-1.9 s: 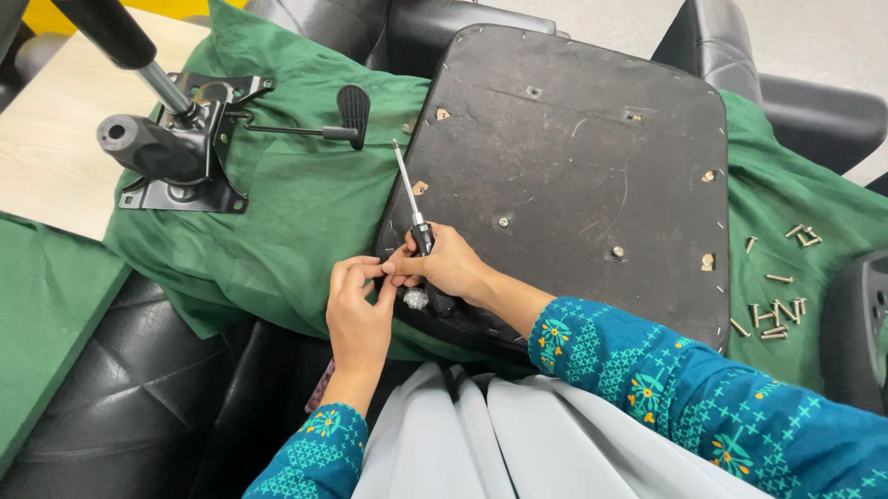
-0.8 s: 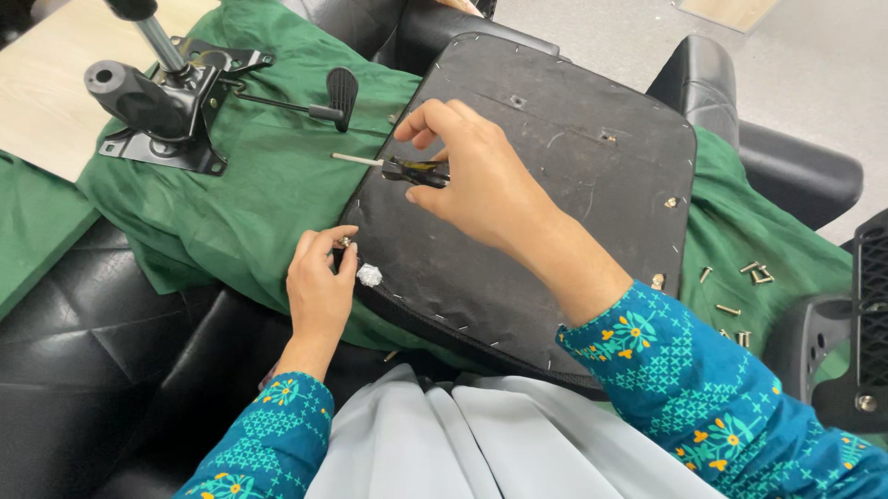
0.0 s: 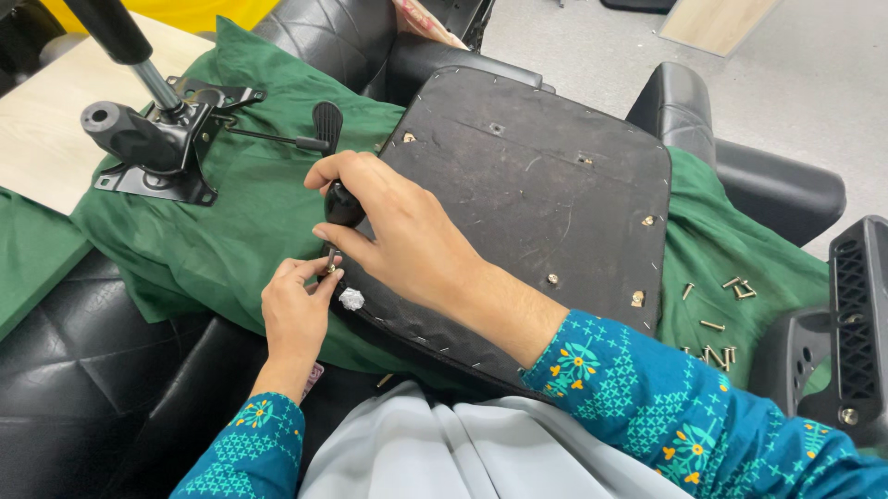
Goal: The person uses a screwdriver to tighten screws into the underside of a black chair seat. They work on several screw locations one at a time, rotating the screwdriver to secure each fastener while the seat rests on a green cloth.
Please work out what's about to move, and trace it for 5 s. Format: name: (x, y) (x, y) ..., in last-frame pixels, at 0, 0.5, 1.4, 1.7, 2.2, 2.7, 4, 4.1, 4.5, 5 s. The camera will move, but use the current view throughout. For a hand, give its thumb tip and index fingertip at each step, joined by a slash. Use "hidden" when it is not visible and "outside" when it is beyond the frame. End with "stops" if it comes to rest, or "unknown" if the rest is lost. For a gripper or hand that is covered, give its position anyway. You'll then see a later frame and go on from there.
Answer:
black-handled screwdriver: (339, 222) (323, 204) (298, 219) (301, 212) (313, 218) (311, 225) (319, 229) (321, 222) (310, 217) (297, 212)
right hand: (322, 233)/(316, 180) (300, 204)/(281, 147) (262, 209)/(246, 183) (279, 202)/(256, 165) (280, 213)/(257, 175) (275, 212)/(245, 174) (282, 214)/(253, 173) (286, 212)/(259, 166) (272, 217)/(242, 173) (254, 206)/(228, 165)

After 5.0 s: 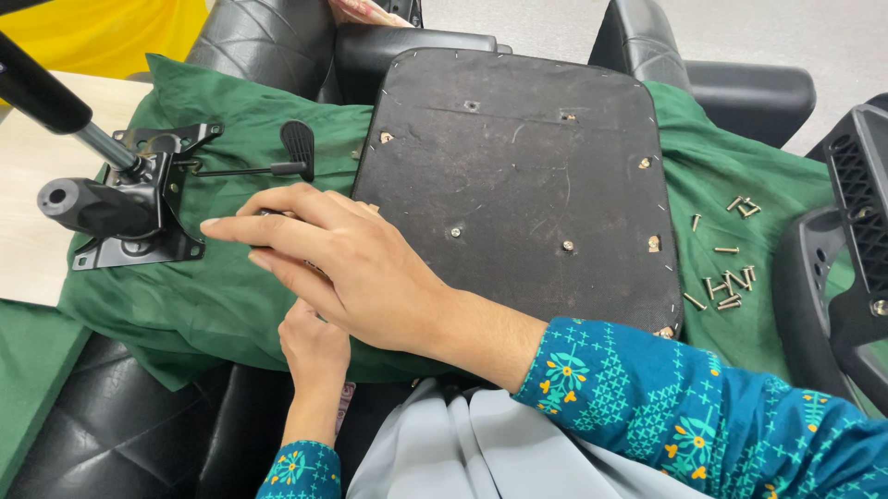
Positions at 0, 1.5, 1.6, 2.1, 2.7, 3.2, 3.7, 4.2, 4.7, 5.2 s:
black-handled screwdriver: (305, 258) (318, 255) (326, 250) (329, 259) (347, 264) (461, 204) (457, 219) (453, 232) stops
left hand: (347, 287)/(333, 279) (347, 295)/(324, 286) (346, 296)/(325, 286) (333, 290)/(315, 292) (337, 295)/(326, 290) (333, 296)/(324, 284) (324, 288)/(318, 281) (325, 289)/(322, 288) (324, 285)/(319, 278) (333, 286)/(326, 262)
right hand: (261, 265)/(221, 232) (276, 256)/(256, 236) (283, 244)/(256, 217) (284, 262)/(241, 229) (316, 278)/(324, 238) (478, 225)/(480, 206) (474, 265)/(472, 221) (471, 280)/(469, 235) stops

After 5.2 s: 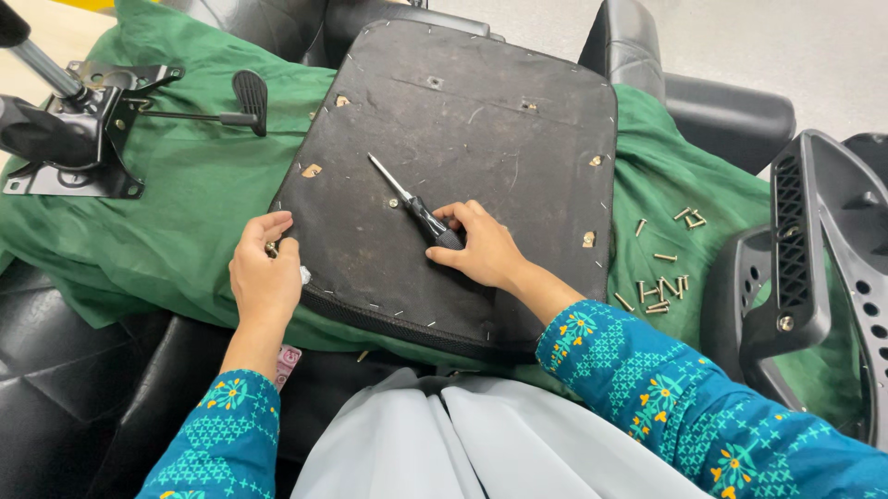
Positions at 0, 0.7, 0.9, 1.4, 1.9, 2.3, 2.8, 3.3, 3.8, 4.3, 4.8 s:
left hand: (289, 242)/(285, 217) (274, 235)/(257, 216) (276, 236)/(262, 237) (278, 239)/(279, 237) (276, 240)/(281, 225) (278, 221)/(255, 215) (284, 237)/(247, 207) (295, 214)/(276, 187) (289, 217)/(262, 212) (285, 232)/(267, 218) (285, 234)/(268, 219)
right hand: (431, 258)/(437, 219) (433, 255)/(439, 217) (434, 252)/(440, 215) (435, 248)/(441, 211) (432, 245)/(443, 213) (434, 235)/(448, 211) stops

